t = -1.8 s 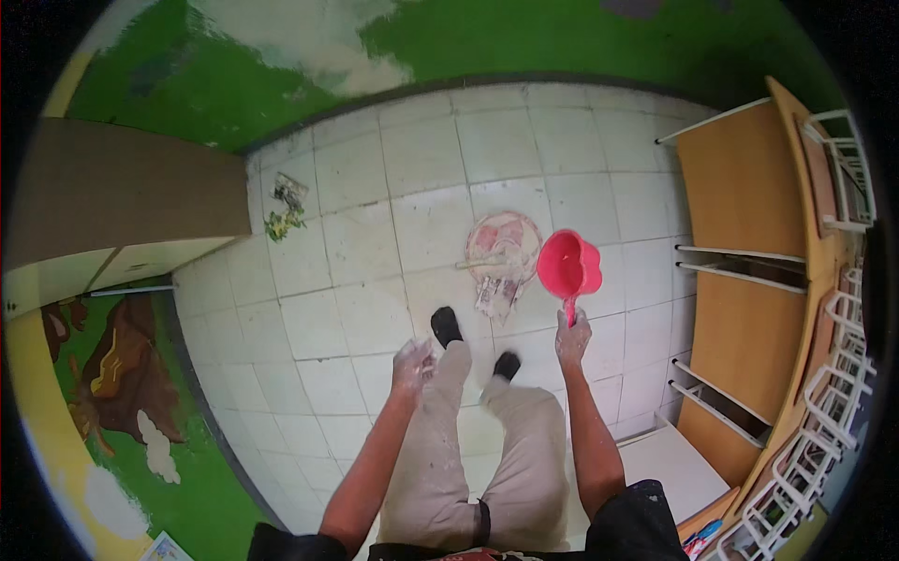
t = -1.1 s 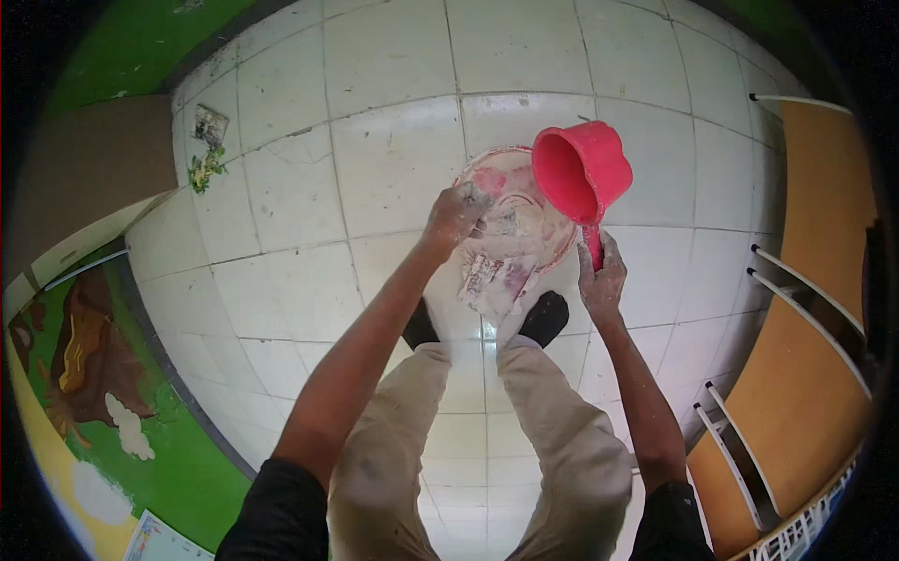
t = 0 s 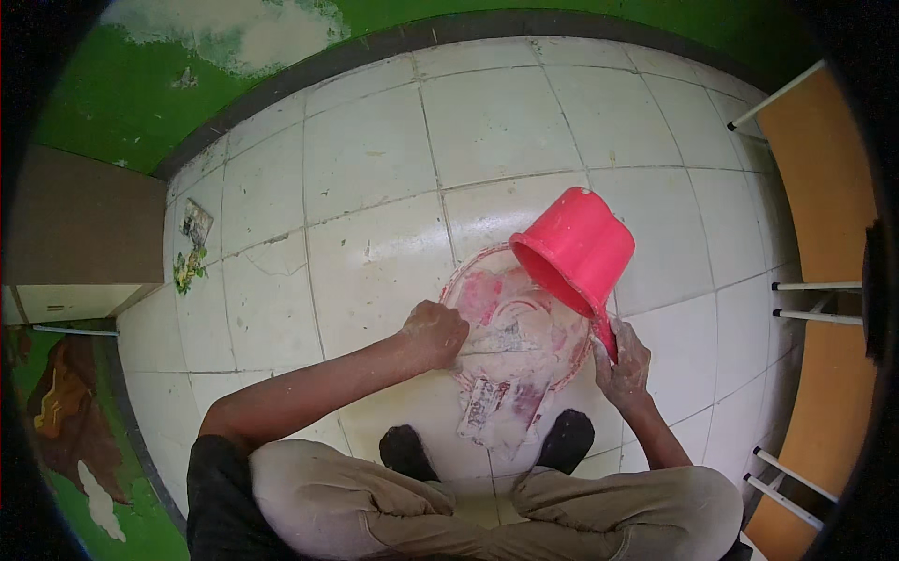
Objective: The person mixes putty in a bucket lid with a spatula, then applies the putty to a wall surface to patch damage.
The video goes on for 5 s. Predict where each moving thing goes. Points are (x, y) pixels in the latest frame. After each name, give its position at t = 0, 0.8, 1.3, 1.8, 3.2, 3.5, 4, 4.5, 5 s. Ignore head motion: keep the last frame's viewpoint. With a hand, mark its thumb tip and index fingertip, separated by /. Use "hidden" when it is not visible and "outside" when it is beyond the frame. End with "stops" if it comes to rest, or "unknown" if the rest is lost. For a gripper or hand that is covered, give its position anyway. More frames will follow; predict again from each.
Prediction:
pink plastic water dipper: (573, 251) (600, 218) (589, 199) stops
narrow putty knife with handle: (485, 344) (488, 361) (459, 351) (462, 375) (493, 357) (503, 402) (496, 361) (494, 402) (421, 366)
left hand: (450, 353)/(443, 338) (441, 374)/(429, 360) (424, 395)/(423, 401) (454, 433)/(453, 430) (393, 357)/(390, 340) (393, 363)/(390, 346) (397, 365)/(395, 347) (389, 371)/(387, 350) (385, 369)/(383, 347)
right hand: (598, 342)/(615, 317) (623, 299)/(622, 299) (615, 274)/(615, 268) (451, 399)/(457, 387) (529, 401)/(514, 378) (544, 438)/(529, 410) (532, 376)/(514, 360) (541, 420)/(531, 405) (447, 374)/(453, 367)

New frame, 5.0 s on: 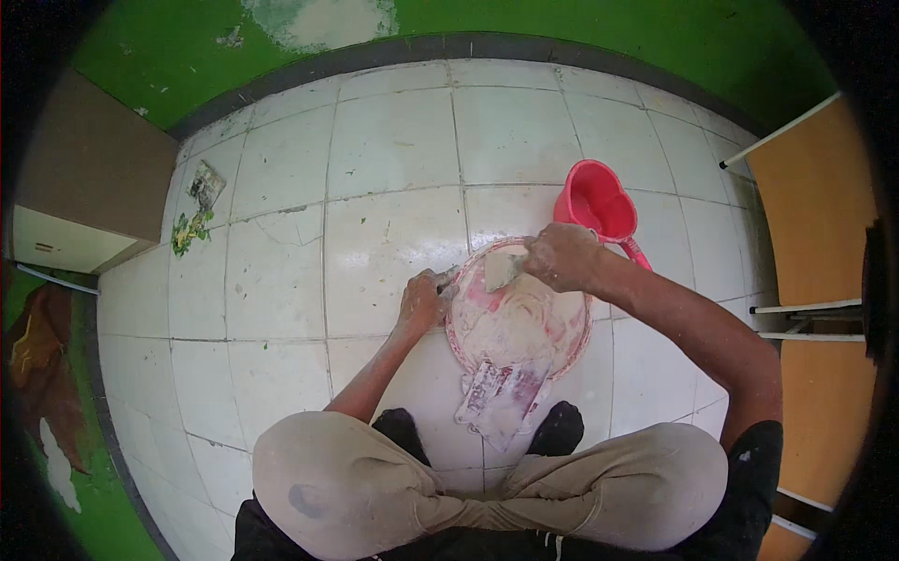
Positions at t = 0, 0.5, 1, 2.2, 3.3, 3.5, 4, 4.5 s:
narrow putty knife with handle: (511, 266) (519, 278) (510, 332) (562, 290) (536, 304) (522, 311) stops
smaller putty-covered red scraper: (480, 393) (480, 393) (480, 393) (466, 353) (387, 276) (400, 280) (405, 275) (395, 276)
larger putty-covered red scraper: (514, 400) (514, 400) (514, 400) (497, 372) (446, 268) (459, 269) (461, 251) (502, 187)
left hand: (453, 289)/(452, 271) (424, 285)/(422, 271) (412, 302)/(411, 288) (469, 354)/(471, 347) (372, 281)/(390, 266) (385, 282)/(404, 268) (369, 273)/(394, 259) (365, 276)/(379, 257)
right hand: (537, 269)/(539, 267) (556, 288)/(546, 280) (548, 347)/(530, 328) (578, 308)/(568, 299) (566, 347)/(559, 319) (520, 321)/(523, 298) (492, 295)/(486, 283) (535, 232)/(536, 205)

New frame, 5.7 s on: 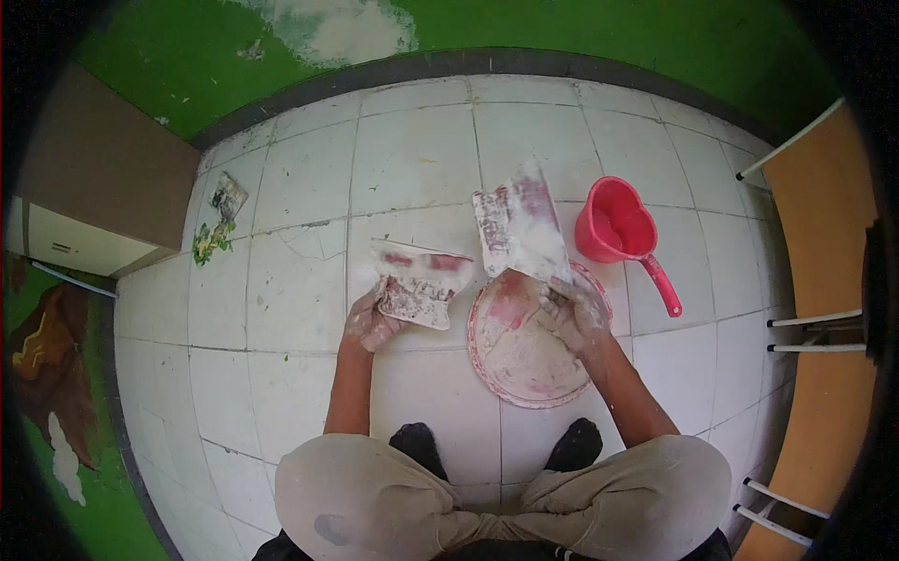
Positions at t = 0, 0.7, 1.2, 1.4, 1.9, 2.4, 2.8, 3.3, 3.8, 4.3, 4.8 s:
smaller putty-covered red scraper: (419, 283) (439, 289) (502, 273) (507, 274) (506, 283) (513, 290) (528, 354) (559, 415) (511, 317) (533, 329) (528, 346)
larger putty-covered red scraper: (523, 229) (540, 280) (511, 343) (517, 342) (516, 346) (530, 345) (598, 316) (565, 343) (631, 302) (606, 317) (578, 346)
left hand: (381, 281)/(402, 274) (422, 318)/(413, 275) (494, 356)/(489, 330) (488, 352)/(489, 329) (497, 366)/(491, 338) (508, 363)/(504, 337) (518, 372)/(499, 333) (536, 406)/(538, 364) (475, 327)/(474, 300) (507, 316)/(510, 295) (508, 333)/(513, 314)
right hand: (559, 282)/(556, 268) (577, 291)/(563, 260) (556, 350)/(543, 317) (561, 340)/(552, 308) (561, 342)/(548, 318) (563, 351)/(550, 323) (638, 322)/(621, 296) (601, 325)/(592, 307) (652, 324)/(656, 294) (610, 348)/(606, 324) (596, 388)/(581, 355)

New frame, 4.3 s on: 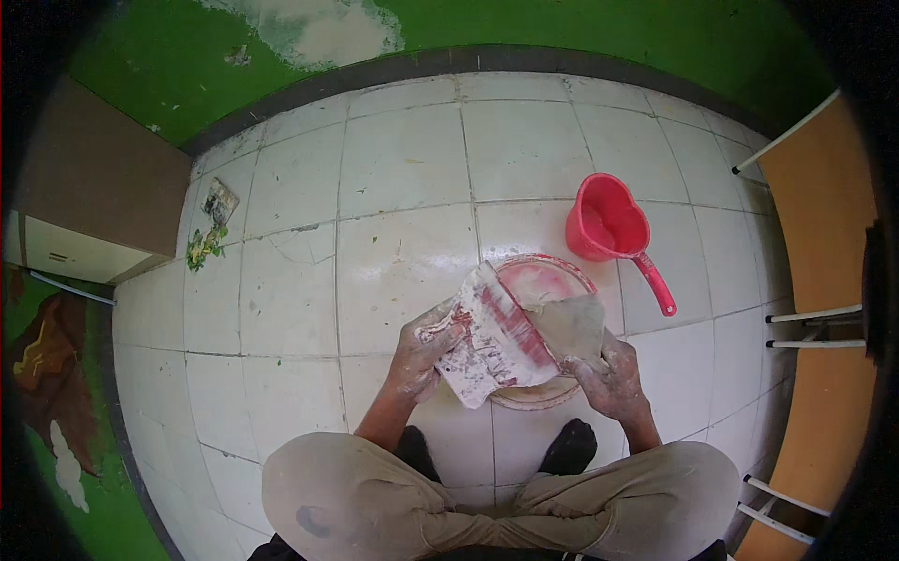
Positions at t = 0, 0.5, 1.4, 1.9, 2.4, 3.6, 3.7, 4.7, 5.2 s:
smaller putty-covered red scraper: (492, 341) (488, 359) (447, 328) (534, 420) (458, 340) (484, 341) (486, 341) (504, 336) (502, 358)
larger putty-covered red scraper: (572, 328) (552, 355) (591, 343) (609, 346) (609, 344) (556, 330) (563, 332) (555, 359) (601, 345)
left hand: (461, 329)/(469, 305) (465, 345)/(474, 324) (426, 333)/(423, 309) (510, 417)/(524, 393) (437, 323)/(433, 325) (455, 346)/(471, 316) (454, 346)/(471, 317) (494, 349)/(502, 315) (475, 370)/(488, 331)
right hand: (576, 361)/(572, 336) (565, 402)/(548, 367) (627, 363)/(625, 335) (671, 352)/(667, 337) (655, 346)/(655, 339) (589, 364)/(583, 345) (596, 363)/(591, 344) (595, 338)/(576, 330) (635, 325)/(623, 319)

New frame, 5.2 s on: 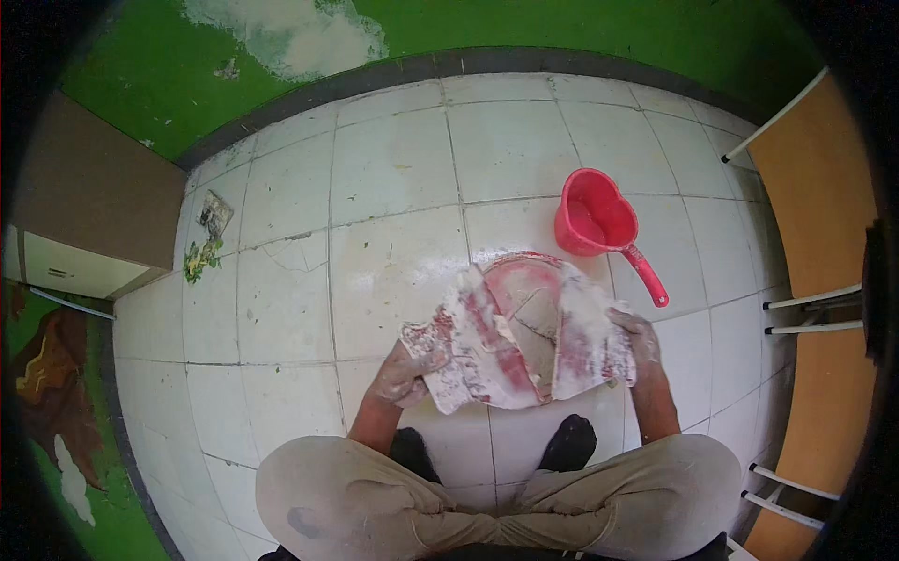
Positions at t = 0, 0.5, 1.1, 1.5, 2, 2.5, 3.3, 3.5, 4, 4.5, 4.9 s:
narrow putty knife with handle: (542, 318) (542, 318) (542, 318) (557, 314) (536, 359) (539, 348) (540, 334) (524, 326) (530, 345) (488, 329) (512, 365)
smaller putty-covered red scraper: (471, 346) (469, 324) (469, 298) (451, 305) (408, 287) (454, 250) (455, 241) (457, 244) (444, 248) (443, 253) (445, 257)
larger putty-covered red scraper: (590, 337) (630, 334) (629, 299) stops
left hand: (442, 358)/(457, 321) (447, 325)/(453, 304) (444, 294)/(455, 285) (418, 307)/(430, 295) (378, 285)/(397, 272) (423, 238)/(442, 235) (427, 233)/(447, 228) (427, 234)/(446, 231) (414, 239)/(432, 236) stops
right hand: (611, 310)/(600, 305) (660, 321)/(651, 310) (654, 283)/(664, 269) (583, 347)/(595, 325) (565, 392)/(559, 376) (555, 376)/(548, 356) (567, 360)/(556, 342) (547, 352)/(535, 334) (556, 371)/(544, 354) (518, 359)/(503, 339) (540, 398)/(524, 375)

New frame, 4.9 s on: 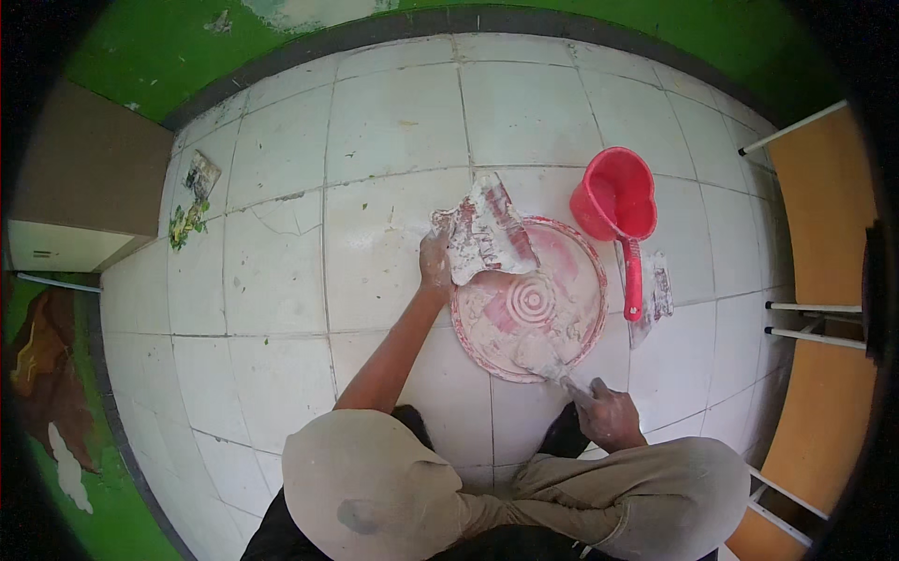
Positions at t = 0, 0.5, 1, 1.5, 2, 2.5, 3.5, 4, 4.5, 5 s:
narrow putty knife with handle: (555, 370) (520, 359) (562, 327) (569, 330) (561, 347) (602, 351) (553, 317) (511, 391) (545, 370) (584, 360)
smaller putty-covered red scraper: (486, 234) (484, 239) (482, 237) (493, 240) (492, 252) (491, 252) (463, 264) (436, 266) (452, 259) (482, 254)
left hand: (446, 218)/(469, 213) (444, 224)/(465, 216) (443, 228)/(467, 218) (449, 228)/(473, 216) (447, 238)/(475, 225) (449, 244)/(462, 242) (421, 255)/(428, 268) (402, 256)/(407, 275) (412, 249)/(418, 266) (444, 241)/(449, 263)
right hand: (582, 409)/(567, 383) (541, 387)/(528, 358) (576, 340)/(566, 330) (589, 368)/(586, 342) (580, 386)/(576, 362) (622, 380)/(619, 353) (581, 346)/(582, 341) (560, 420)/(563, 414) (567, 406)/(566, 382) (600, 393)/(599, 371)

